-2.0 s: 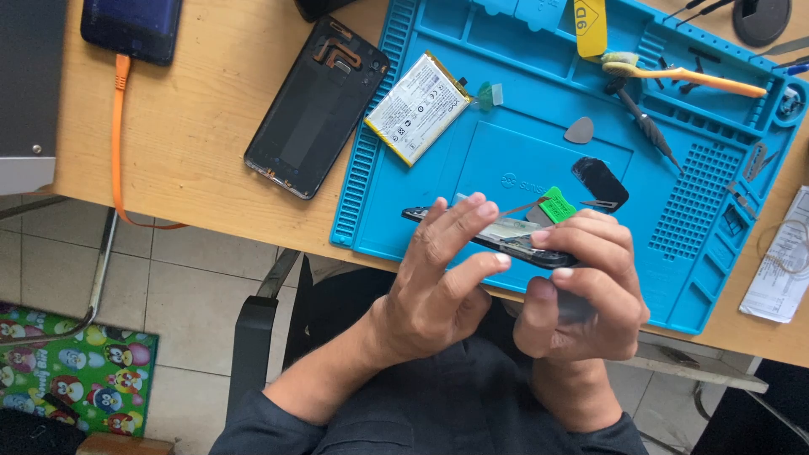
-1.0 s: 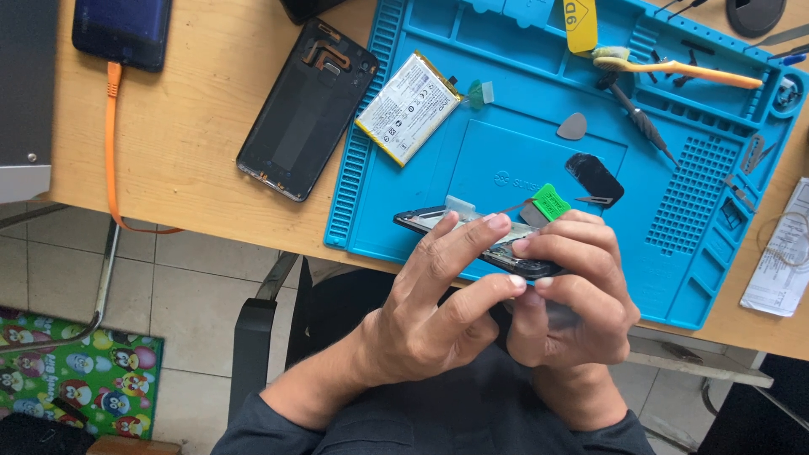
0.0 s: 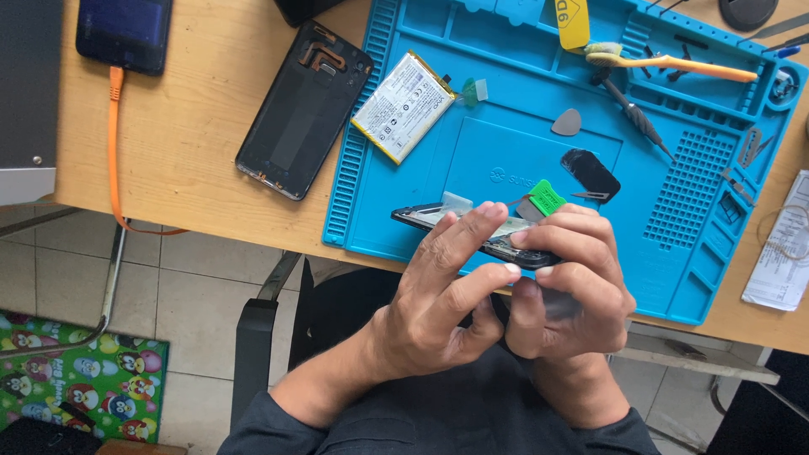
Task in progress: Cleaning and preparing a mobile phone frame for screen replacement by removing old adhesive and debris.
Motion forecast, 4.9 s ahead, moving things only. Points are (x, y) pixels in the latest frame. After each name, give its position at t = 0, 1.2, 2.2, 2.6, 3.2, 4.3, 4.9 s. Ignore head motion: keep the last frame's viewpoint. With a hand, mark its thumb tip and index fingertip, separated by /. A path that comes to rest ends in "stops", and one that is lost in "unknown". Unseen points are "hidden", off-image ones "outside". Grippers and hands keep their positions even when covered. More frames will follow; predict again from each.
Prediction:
black phone frame with screen: (487, 238) (486, 238) (488, 235) (470, 240) (473, 221) (497, 224) (499, 207)
left hand: (489, 288)/(511, 271) (487, 292)/(511, 279) (486, 289)/(513, 272) (508, 292)/(512, 282) (523, 245)/(458, 241) (541, 245)/(469, 234) (551, 233)/(479, 223)
right hand: (526, 282)/(545, 275) (523, 287)/(539, 284) (529, 284)/(549, 279) (524, 291)/(532, 280) (504, 284)/(509, 242) (611, 204)/(616, 204) (699, 230)/(731, 237)

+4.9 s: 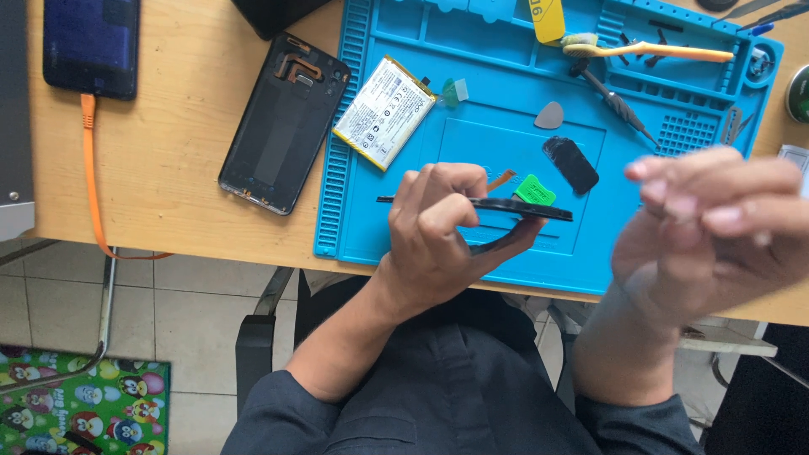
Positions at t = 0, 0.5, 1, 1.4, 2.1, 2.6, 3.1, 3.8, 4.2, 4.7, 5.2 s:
black phone frame with screen: (487, 206) (479, 202) (471, 203) (459, 199) (457, 214) (453, 213) (455, 209) (453, 210) (455, 209) (458, 206) (460, 194)
thin metal blade: hidden hidden hidden hidden (495, 237) (474, 235) (473, 230) (465, 228) (467, 224) (478, 220) (499, 216)
left hand: (540, 228)/(468, 224) (521, 224)/(452, 213) (508, 234)/(431, 200) (501, 234)/(420, 189) (508, 244)/(437, 227) (499, 237)/(439, 230) (497, 228)/(444, 229) (496, 230)/(441, 227) (496, 223)/(441, 224) (507, 231)/(439, 221) (503, 224)/(419, 205)
right hand: (686, 218)/(717, 222) (552, 207)/(581, 202) (521, 224)/(547, 225) (502, 235)/(524, 235) (499, 251)/(544, 270) (462, 260)/(488, 263) (462, 265)/(482, 260) (466, 271)/(477, 258) (466, 245)/(483, 252) (489, 226)/(508, 243) (491, 217)/(508, 237)

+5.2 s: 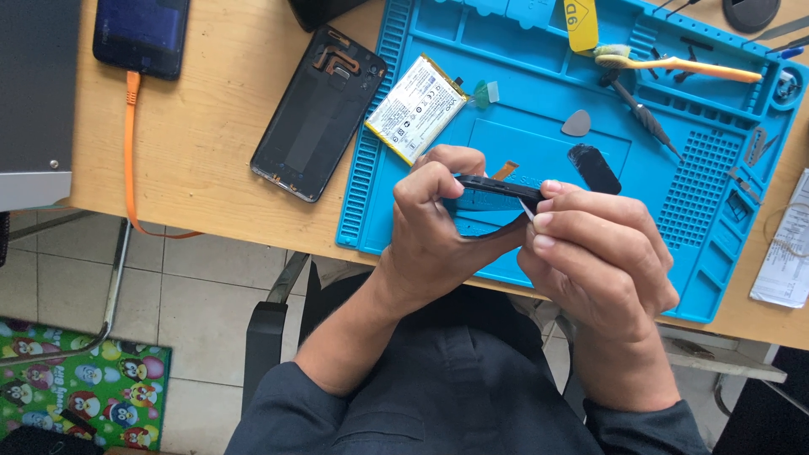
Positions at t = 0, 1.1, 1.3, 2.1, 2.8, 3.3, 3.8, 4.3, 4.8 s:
black phone frame with screen: (493, 188) (484, 211) (485, 212) (482, 214) (480, 231) (665, 277) (639, 290) (638, 299) (656, 301)
thin metal blade: (528, 212) (502, 228) (505, 228) (504, 224) (536, 261) (631, 306) (716, 346) (716, 367) (711, 376)
thin black plastic pry sheet: (594, 169) (594, 169) (594, 169) (594, 169) (594, 169) (594, 169) (601, 177) (659, 182) (653, 379)
left hand: (531, 222)/(453, 195) (519, 238)/(443, 222) (520, 240)/(440, 221) (528, 243)/(436, 227) (522, 264)/(446, 250) (645, 289)/(661, 280) (582, 178)/(628, 156) (652, 189)/(674, 179) (636, 385)/(617, 390)
right hand: (521, 213)/(539, 232) (497, 261)/(518, 257) (503, 249)/(521, 250) (515, 230)/(539, 239) (513, 265)/(540, 249) (722, 330)/(730, 315) (682, 330)/(685, 318) (675, 345)/(681, 337) (673, 356)/(681, 346)

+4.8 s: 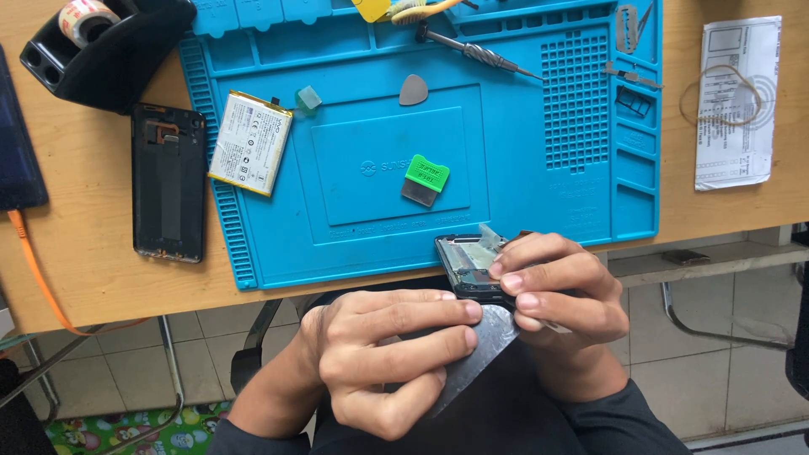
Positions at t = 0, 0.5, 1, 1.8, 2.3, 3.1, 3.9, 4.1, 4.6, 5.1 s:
black phone frame with screen: (474, 268) (468, 270) (467, 267) (462, 271) (469, 270) (456, 265) (447, 266) (439, 266) (449, 275) (436, 270)
thin metal blade: (556, 327) (543, 337) (548, 323) (541, 341) (557, 339) (527, 301) (518, 314) (505, 310) (511, 305) (500, 315)
thin black plastic pry sheet: (478, 354) (464, 345) (455, 354) (479, 347) (495, 342) (462, 300) (409, 329) (419, 319) (443, 296) (429, 302)
left hand: (445, 370)/(430, 381) (457, 382)/(470, 391) (422, 396)/(419, 395) (462, 367)/(467, 353) (473, 365)/(483, 350) (436, 292)/(446, 286) (448, 309)/(440, 313) (441, 293)/(427, 307) (423, 285)/(428, 242) (386, 296)/(381, 314)
right hand: (516, 318)/(524, 303) (505, 329)/(511, 311) (514, 316)/(516, 300) (507, 332)/(511, 313) (526, 332)/(532, 317) (495, 299)/(496, 282) (482, 305)/(490, 290) (472, 305)/(474, 288) (478, 296)/(480, 282) (463, 306)/(466, 290)

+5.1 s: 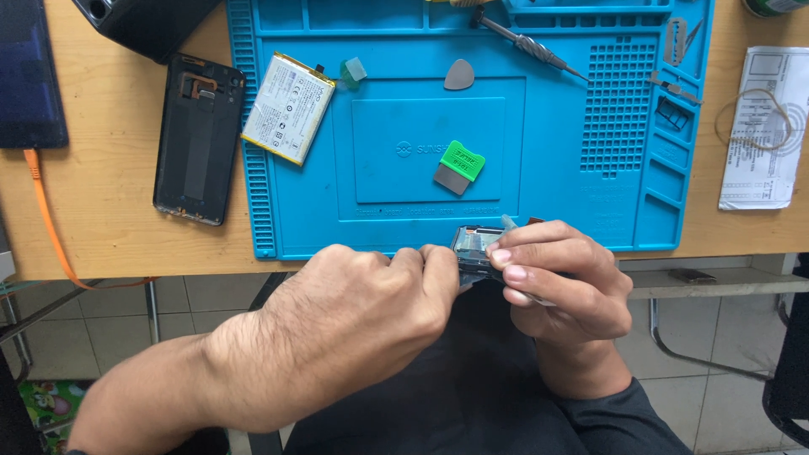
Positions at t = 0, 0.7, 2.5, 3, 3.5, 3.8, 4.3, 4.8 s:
black phone frame with screen: (478, 250) (488, 254) (371, 181) (390, 190) stops
thin metal blade: (541, 301) (563, 301) hidden hidden hidden hidden hidden hidden
thin black plastic pry sheet: (466, 282) hidden (343, 269) (381, 280) stops
green spray can with red straw: (775, 6) (775, 6) hidden (587, 332) (401, 323) stops
left hand: (423, 272)/(416, 290) (484, 267)/(479, 220) (326, 224)/(280, 163) (339, 217)/(338, 175) stops
right hand: (502, 289)/(508, 273) (532, 292)/(534, 273) unknown

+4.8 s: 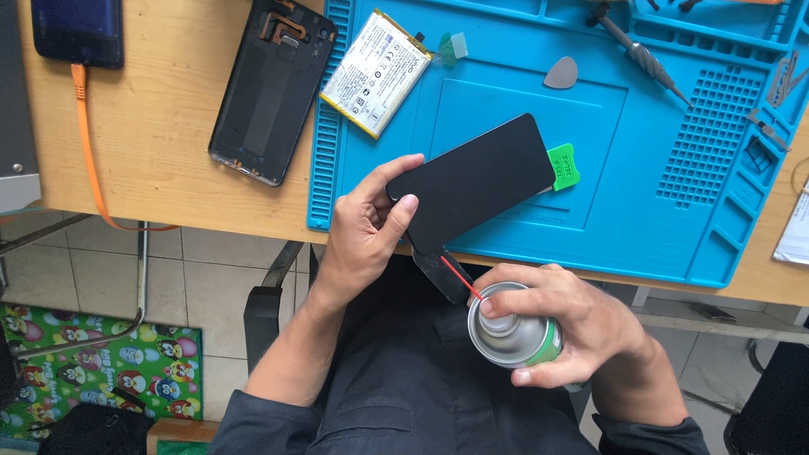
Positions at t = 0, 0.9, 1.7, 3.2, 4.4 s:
black phone frame with screen: (471, 181) (472, 182) (471, 182) (469, 181) (426, 123)
thin black plastic pry sheet: (444, 274) (444, 275) (444, 275) (443, 275) (499, 210)
green spray can with red straw: (521, 332) (517, 330) (532, 321) (546, 315) outside
left hand: (413, 199)/(419, 158) (414, 200)/(420, 159) (412, 198)/(417, 160) (412, 198)/(417, 160) (431, 200)/(395, 121)
right hand: (513, 380)/(486, 313) (510, 374)/(484, 306) (521, 363)/(497, 293) (533, 348)/(515, 279) outside

